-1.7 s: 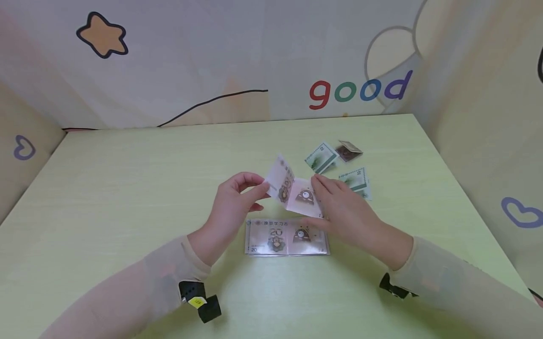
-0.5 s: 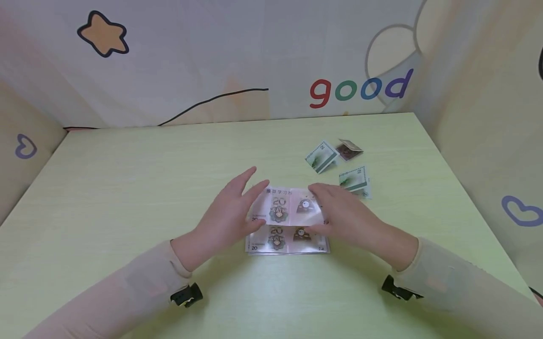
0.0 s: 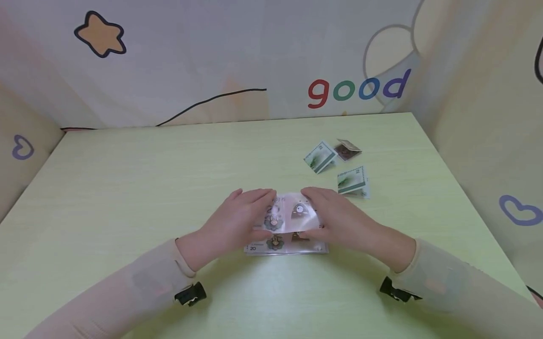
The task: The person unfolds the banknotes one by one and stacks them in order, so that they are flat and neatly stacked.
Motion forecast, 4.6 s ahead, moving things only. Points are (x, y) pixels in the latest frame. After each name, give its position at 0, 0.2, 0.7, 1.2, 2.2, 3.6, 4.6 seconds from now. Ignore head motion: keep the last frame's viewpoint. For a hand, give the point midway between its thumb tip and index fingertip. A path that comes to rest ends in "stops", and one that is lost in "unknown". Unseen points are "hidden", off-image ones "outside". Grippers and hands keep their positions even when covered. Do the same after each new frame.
pink 20 banknote: (286, 212) (287, 215) (287, 220) (288, 227) (285, 234) stops
left hand: (277, 212) (281, 214) (279, 220) (281, 225) (278, 236) (278, 257) (280, 258)
right hand: (303, 211) (301, 211) (304, 216) (305, 224) (308, 246) (290, 235) (289, 234)

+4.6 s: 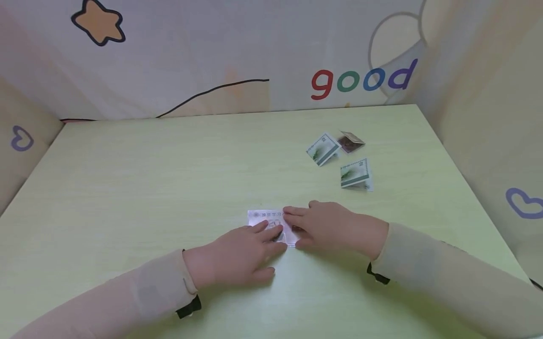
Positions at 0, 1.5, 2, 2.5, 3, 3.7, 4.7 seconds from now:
green 2 banknote: (323, 150) (323, 150) (322, 149) (317, 147) (306, 156) (290, 177) (298, 197)
left hand: (282, 251) (276, 225) (274, 220) (274, 197) (284, 171) (298, 170) (296, 175)
right hand: (292, 228) (340, 145) (336, 148) (334, 146) (326, 156) (306, 179) (296, 202)

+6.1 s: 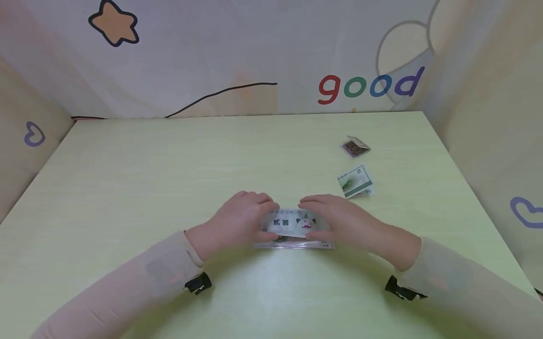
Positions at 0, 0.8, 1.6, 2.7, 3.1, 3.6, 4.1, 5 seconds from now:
green 2 banknote: (356, 181) (356, 181) (356, 181) (356, 181) (354, 183) (343, 182) (324, 182) (312, 194)
left hand: (280, 220) (283, 242) (289, 251) (288, 235) (277, 225) (275, 201) (306, 186) (313, 189)
right hand: (304, 218) (313, 240) (318, 240) (366, 172) (356, 175) (347, 174) (328, 178) (309, 199)

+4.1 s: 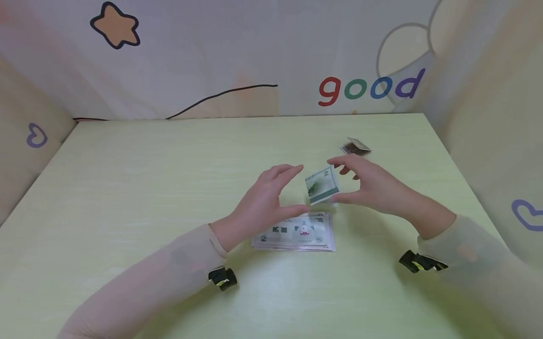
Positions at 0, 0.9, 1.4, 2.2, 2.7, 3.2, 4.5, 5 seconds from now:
green 2 banknote: (322, 186) (306, 196) (308, 197) (304, 202) (298, 221) (294, 230) stops
left hand: (305, 187) (313, 190) (309, 185) (291, 205) (284, 222) (281, 230) (288, 251) (289, 241)
right hand: (328, 180) (309, 201) (309, 205) (316, 202) (310, 219) (312, 235) (360, 157) (355, 151)

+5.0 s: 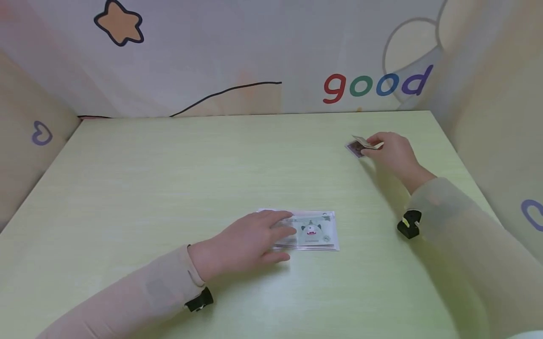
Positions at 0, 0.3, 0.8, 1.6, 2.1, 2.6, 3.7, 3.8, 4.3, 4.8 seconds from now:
purple-brown banknote: (361, 146) (360, 146) (351, 152) (316, 203) (310, 209) (308, 200) (301, 216) (302, 218) (301, 228) (301, 232)
left hand: (293, 240) (294, 239) (290, 219) (305, 182) (305, 185) (302, 182) (289, 216) (288, 219) (286, 227) (290, 245)
right hand: (360, 149) (362, 147) (366, 139) (325, 180) (311, 188) (314, 209) (315, 215) (314, 217) (317, 239) (317, 247)

